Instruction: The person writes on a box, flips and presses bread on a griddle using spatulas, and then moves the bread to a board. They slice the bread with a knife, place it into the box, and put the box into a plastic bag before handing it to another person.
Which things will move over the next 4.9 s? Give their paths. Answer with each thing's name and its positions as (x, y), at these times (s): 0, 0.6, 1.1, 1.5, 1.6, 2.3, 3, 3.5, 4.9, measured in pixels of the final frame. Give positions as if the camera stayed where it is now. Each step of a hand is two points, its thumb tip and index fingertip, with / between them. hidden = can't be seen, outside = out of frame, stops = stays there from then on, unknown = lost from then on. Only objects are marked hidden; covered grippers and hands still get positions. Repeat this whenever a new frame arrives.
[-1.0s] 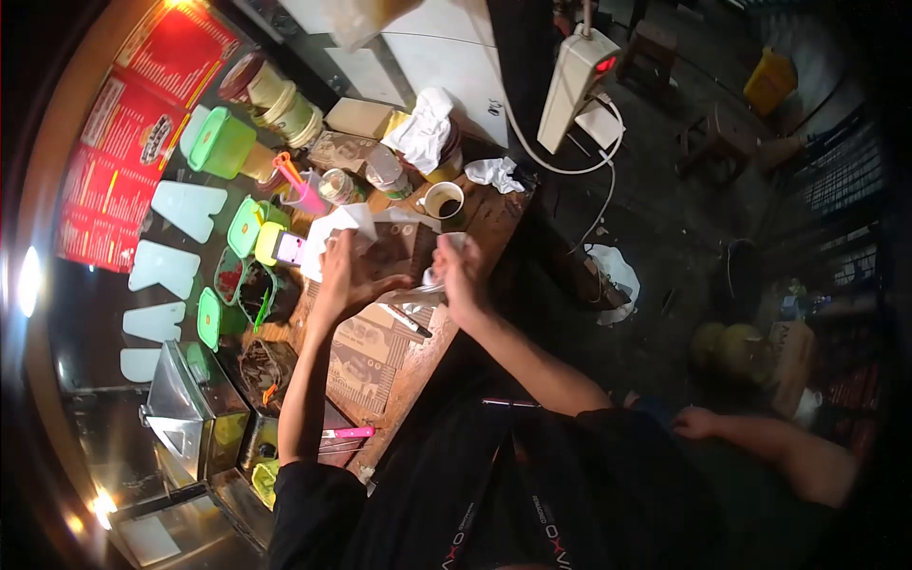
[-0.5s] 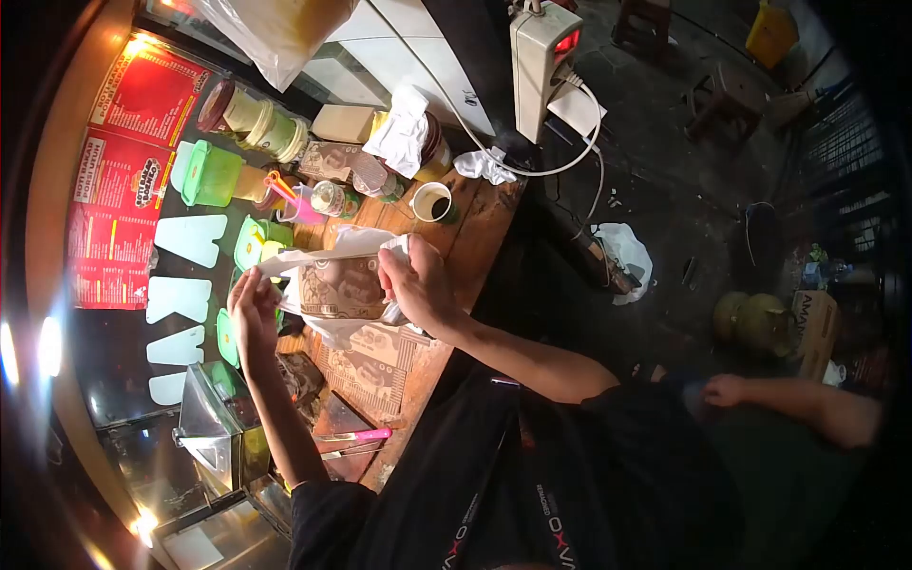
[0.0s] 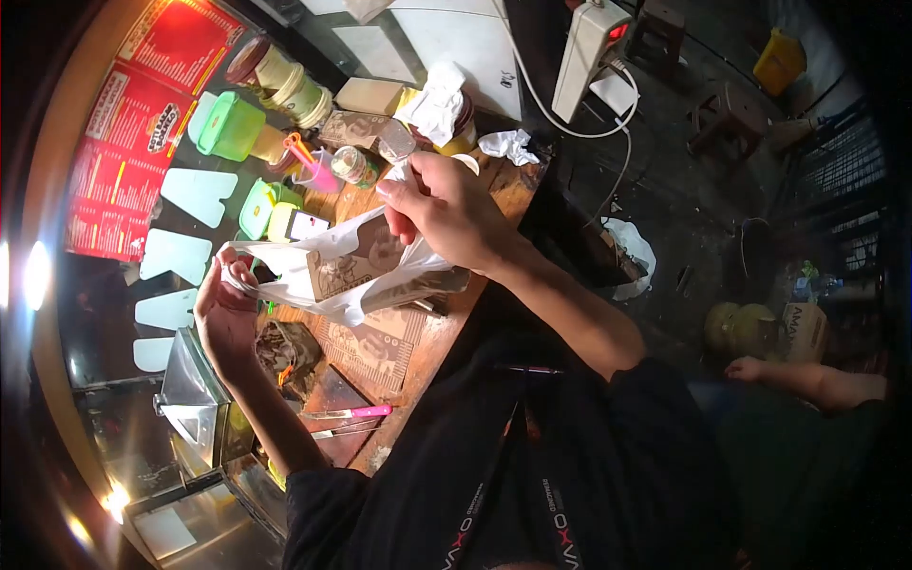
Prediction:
white plastic bag: (342, 274) (332, 359) (321, 354) (382, 334) (400, 338) (376, 373) (506, 416) (643, 374) (772, 76)
brown printed cardboard food box: (368, 265) (344, 367) hidden hidden hidden hidden (519, 471) (635, 381) hidden
left hand: (212, 267)/(224, 249) (287, 361)/(289, 311) (344, 385)/(312, 337) (367, 309)/(388, 289) (382, 315)/(411, 284) (372, 342)/(374, 324) (454, 280)/(483, 302) (597, 248)/(633, 268) (681, 206)/(681, 218)
right hand: (383, 185)/(400, 208) (335, 327)/(315, 280) (335, 321)/(311, 277) (341, 330)/(337, 267) (335, 369)/(318, 301) (379, 478)/(367, 450) outside (730, 453)/(701, 435) (807, 59)/(790, 44)

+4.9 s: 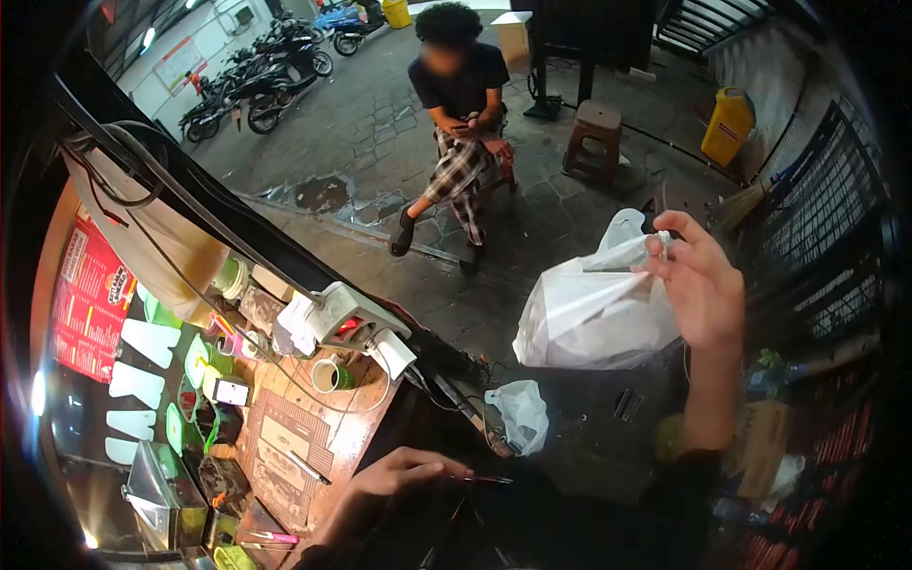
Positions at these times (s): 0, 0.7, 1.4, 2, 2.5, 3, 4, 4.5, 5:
white plastic bag: (596, 311) (529, 238) (521, 243) (530, 236) (534, 237) (553, 234) hidden hidden hidden
brown printed cardboard food box: hidden hidden (521, 243) (529, 239) (534, 237) (552, 230) hidden hidden hidden
left hand: (442, 472)/(462, 470) (373, 435)/(521, 457) (325, 516)/(359, 491) (344, 510)/(360, 484) (359, 502)/(376, 477) (359, 496)/(377, 471) (249, 439)/(253, 441) (232, 405)/(228, 407) (227, 401)/(228, 404)
right hand: (683, 248)/(660, 218) (562, 162)/(549, 161) (521, 167)/(523, 173) (527, 154)/(527, 163) (538, 160)/(537, 164) (549, 159)/(547, 167) (492, 534)/(455, 504) (427, 510)/(430, 498) (438, 509)/(442, 499)

